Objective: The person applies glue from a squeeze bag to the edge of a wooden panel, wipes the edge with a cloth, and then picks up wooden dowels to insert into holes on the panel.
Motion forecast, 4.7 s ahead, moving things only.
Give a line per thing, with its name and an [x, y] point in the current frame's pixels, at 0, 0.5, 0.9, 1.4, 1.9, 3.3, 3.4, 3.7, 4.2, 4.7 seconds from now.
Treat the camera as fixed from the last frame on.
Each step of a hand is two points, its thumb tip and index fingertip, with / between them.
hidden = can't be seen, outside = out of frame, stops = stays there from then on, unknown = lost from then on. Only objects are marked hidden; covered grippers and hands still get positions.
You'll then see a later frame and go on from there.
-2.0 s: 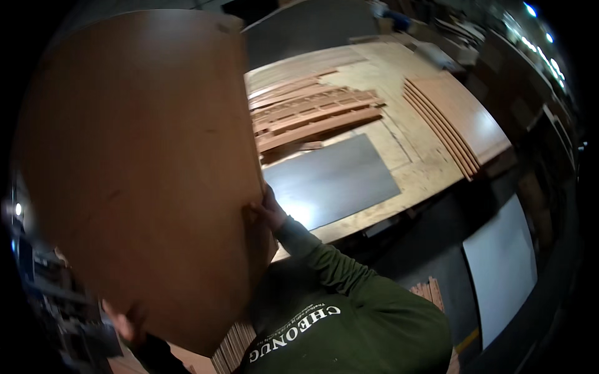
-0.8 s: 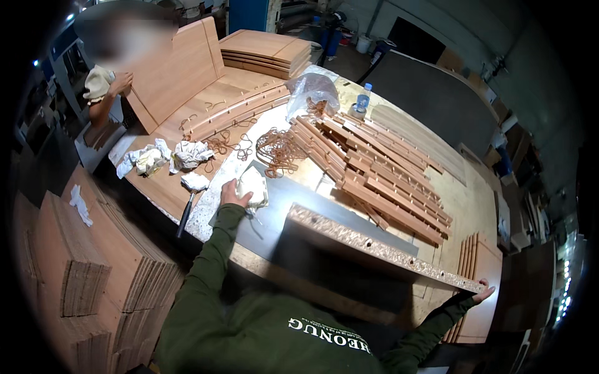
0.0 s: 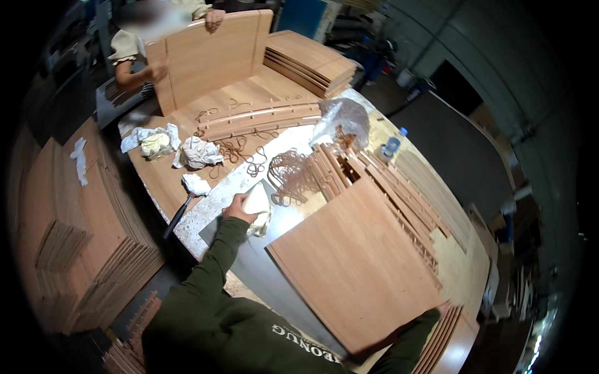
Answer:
wooden panel with drilled edge holes: [360, 266] [349, 277] [328, 255] stops
white glue squeeze bag: [256, 206] [218, 181] [164, 229] [142, 210] [194, 178] [181, 170] [179, 172] [180, 169] [175, 167] [185, 191]
crumpled off-white rag: [200, 152] [200, 152] [200, 152] [206, 157] [193, 154] [212, 152] [212, 147] [193, 155] [195, 149] [215, 137]
left hand: [258, 214]/[245, 196] [169, 202]/[211, 152] [134, 222]/[176, 198] [126, 212]/[154, 197] [185, 177]/[193, 174] [181, 170]/[179, 162] [176, 172]/[177, 164] [179, 168]/[179, 162] [172, 165]/[178, 163] [170, 193]/[176, 191]
right hand: [450, 297]/[441, 304] [447, 293]/[449, 294] [263, 189]/[265, 181] [220, 154]/[224, 158] [207, 160]/[209, 154] [230, 156]/[231, 159] [224, 154]/[226, 156] [204, 160]/[203, 156] [210, 150]/[209, 158] [235, 136]/[239, 136]

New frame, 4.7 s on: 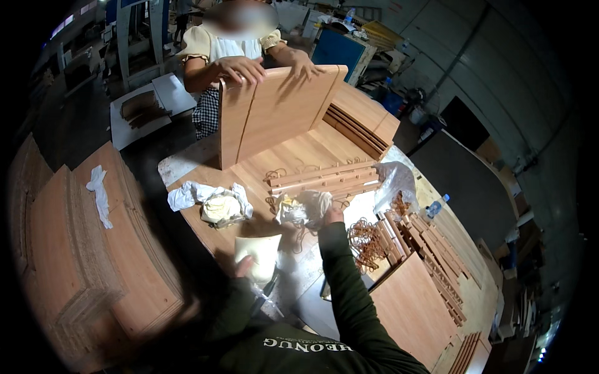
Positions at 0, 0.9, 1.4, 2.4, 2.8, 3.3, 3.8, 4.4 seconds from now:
white glue squeeze bag: [257, 257] [256, 245] [257, 246] [249, 255] [253, 255] [263, 256] [223, 305] [277, 303]
crumpled off-white rag: [304, 208] [288, 227] [282, 234] [300, 230] [291, 226] [275, 220] [283, 208] [281, 229]
left hand: [241, 259]/[244, 255] [245, 247]/[246, 239] [264, 253]/[244, 232] [230, 256]/[258, 240] [226, 249]/[254, 240] [247, 254]/[254, 248] [201, 302]/[221, 288] [259, 299]/[295, 281]
right hand: [319, 205]/[319, 203] [291, 223]/[284, 219] [283, 232]/[285, 226] [308, 227]/[301, 222] [294, 228]/[290, 218] [285, 232]/[283, 228] [296, 216]/[296, 211] [401, 307]/[409, 301]

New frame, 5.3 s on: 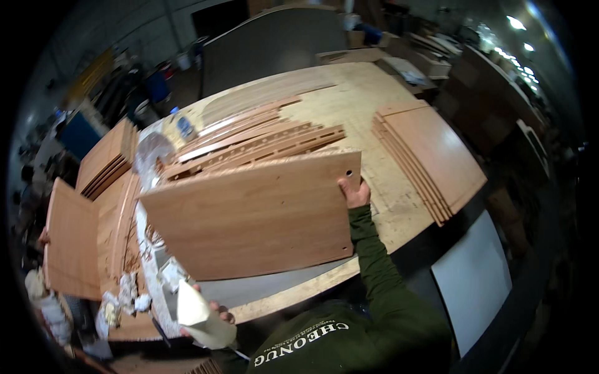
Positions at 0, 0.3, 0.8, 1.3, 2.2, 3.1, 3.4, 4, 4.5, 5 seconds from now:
wooden panel with drilled edge holes: [257, 217] [266, 246] [272, 230] [212, 211] [148, 230] [160, 325] [169, 337] [156, 307] [169, 288] [180, 272]
white glue squeeze bag: [203, 320] [194, 290] [178, 354] outside outside outside outside outside outside outside
left hand: [180, 331]/[193, 287] [164, 306]/[185, 243] [158, 343]/[151, 304] outside outside outside outside outside outside outside
right hand: [338, 181]/[345, 174] [347, 214]/[355, 191] [370, 186]/[371, 182] [191, 118]/[169, 85] [164, 209]/[170, 178] [135, 324]/[119, 312] [152, 328]/[123, 324] [153, 302]/[110, 283] [171, 274]/[127, 256] [190, 255]/[140, 228]

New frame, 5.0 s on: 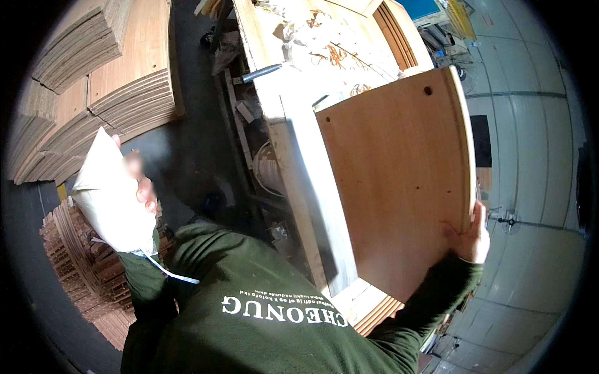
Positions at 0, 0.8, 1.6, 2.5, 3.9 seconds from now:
wooden panel with drilled edge holes: [398, 178] [389, 192] [465, 193] [358, 252] [392, 257]
white glue squeeze bag: [112, 194] [130, 187] [122, 191] [324, 110] [345, 121]
left hand: [88, 183]/[119, 131] [93, 181]/[141, 124] [99, 169]/[143, 129] [320, 78]/[379, 86] [344, 76]/[383, 105]
right hand: [440, 225]/[469, 198] [432, 225]/[456, 207] [499, 272]/[502, 262] [380, 246]/[375, 228] [408, 331]/[407, 329]

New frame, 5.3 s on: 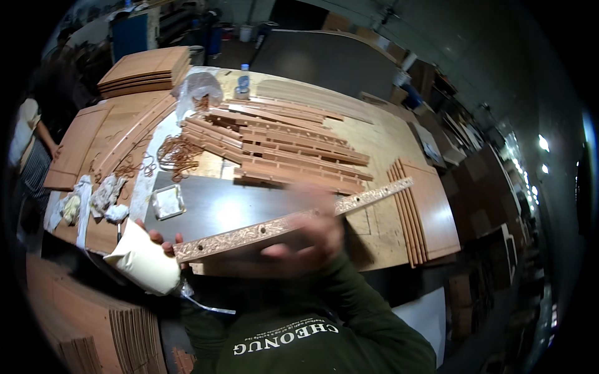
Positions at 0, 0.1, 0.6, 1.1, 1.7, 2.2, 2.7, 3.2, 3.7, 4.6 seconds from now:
wooden panel with drilled edge holes: [290, 232] [296, 230] [289, 226] [326, 214] [386, 214] [386, 211] [388, 210] [385, 211] [381, 212] [364, 216]
white glue squeeze bag: [145, 260] [144, 263] [152, 313] [308, 309] [393, 200] [401, 192] [400, 192] [401, 194] [391, 194] [368, 211]
left hand: [132, 233]/[146, 229] [131, 241]/[145, 230] [124, 308]/[144, 279] [305, 342]/[285, 259] [411, 212]/[372, 165] [410, 209]/[390, 159] [412, 207]/[387, 158] [412, 208]/[390, 161] [409, 203]/[374, 161] [384, 224]/[348, 181]
right hand: [271, 250]/[293, 215] [342, 220]/[394, 189] [393, 194]/[384, 177] [380, 210]/[386, 190] [385, 217]/[388, 204] [386, 214]/[387, 203] [388, 213]/[389, 202] [384, 214]/[387, 203] stops

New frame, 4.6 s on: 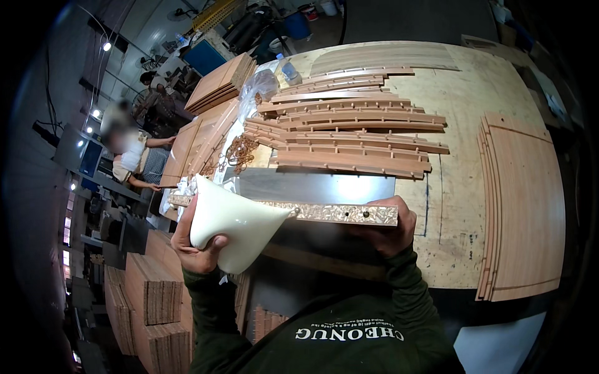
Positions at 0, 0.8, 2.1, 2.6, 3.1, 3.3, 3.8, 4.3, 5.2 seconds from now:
wooden panel with drilled edge holes: [295, 223] [281, 236] [277, 228] [273, 228] [275, 228] [281, 227] [291, 231] [281, 218] [313, 198]
white glue squeeze bag: [234, 223] [203, 244] hidden [204, 218] [177, 225] [180, 226] [186, 225] [188, 249] [179, 241]
left hand: [226, 242]/[196, 193] [175, 249]/[203, 224] unknown
right hand: [352, 227]/[368, 210] [367, 229]/[382, 210] [423, 226]/[402, 222] [420, 229]/[401, 223] [423, 229]/[405, 223] [428, 228]/[410, 223] [432, 227]/[417, 219] [441, 211]/[425, 204] [470, 198]/[462, 185]

